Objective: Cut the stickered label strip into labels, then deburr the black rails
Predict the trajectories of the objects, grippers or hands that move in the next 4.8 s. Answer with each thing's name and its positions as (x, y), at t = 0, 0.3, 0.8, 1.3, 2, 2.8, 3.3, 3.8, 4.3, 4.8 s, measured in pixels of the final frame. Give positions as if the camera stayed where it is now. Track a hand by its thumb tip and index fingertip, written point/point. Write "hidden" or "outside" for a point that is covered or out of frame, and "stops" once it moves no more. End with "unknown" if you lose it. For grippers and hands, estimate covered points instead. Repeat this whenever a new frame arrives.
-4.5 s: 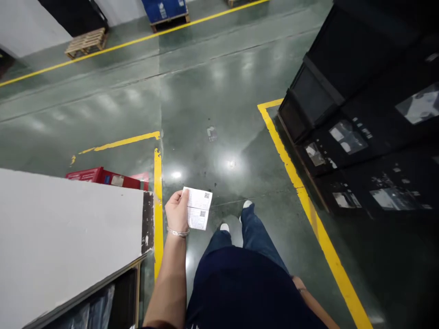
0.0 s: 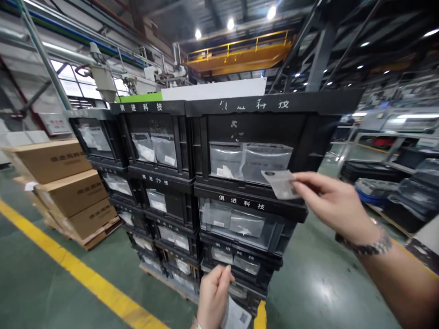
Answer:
white paper label with QR code and round sticker: (281, 184) (271, 138) (268, 159) (267, 165) (266, 176) stops
white paper label with QR code and round sticker: (237, 316) outside outside outside (253, 254) (246, 226) (247, 225) (248, 228) (246, 226) (245, 226)
left hand: (228, 266)/(230, 285) (223, 277)/(225, 295) (206, 295)/(211, 314) (204, 283)/(210, 302) (239, 240)/(241, 235) (247, 257)/(249, 249) (216, 322)/(220, 311) outside outside outside
right hand: (294, 185)/(289, 181) (286, 139)/(279, 139) (272, 157)/(271, 156) unknown

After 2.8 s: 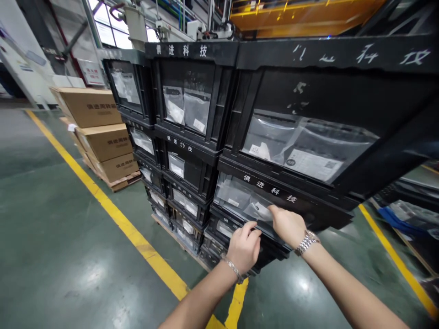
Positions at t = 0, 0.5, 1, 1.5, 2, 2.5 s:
left hand: (257, 239)/(261, 233) (214, 279)/(219, 272) (206, 302)/(210, 296) (207, 308)/(210, 300) (194, 316)/(199, 308) outside/(196, 316)
right hand: (277, 214)/(268, 211) (280, 215)/(268, 209) (268, 214)/(266, 214) (269, 207)/(266, 207) (269, 213)/(267, 209) (264, 216)/(267, 213)

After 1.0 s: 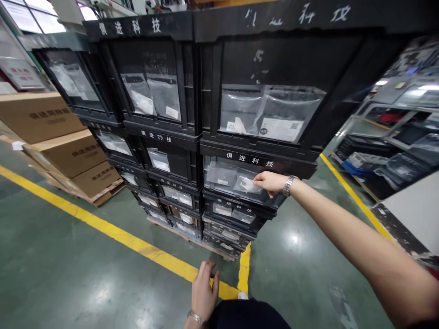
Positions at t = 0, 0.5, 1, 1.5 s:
left hand: (215, 271)/(218, 266) (217, 276)/(219, 269) (208, 286)/(210, 279) (208, 298)/(210, 287)

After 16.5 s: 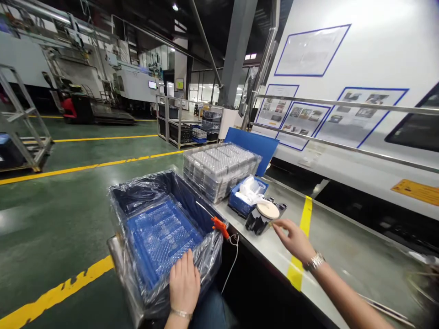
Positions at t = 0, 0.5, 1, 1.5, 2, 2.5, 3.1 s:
white fabric glove: (251, 187) (251, 187) (266, 206) outside outside outside outside
left hand: (192, 265)/(190, 250) (194, 262)/(190, 245) (207, 272)/(206, 262) (276, 310)/(268, 295) outside outside (231, 313)/(238, 302)
right hand: (273, 226)/(271, 226) (254, 180)/(257, 184) (277, 191)/(273, 195) outside outside outside outside

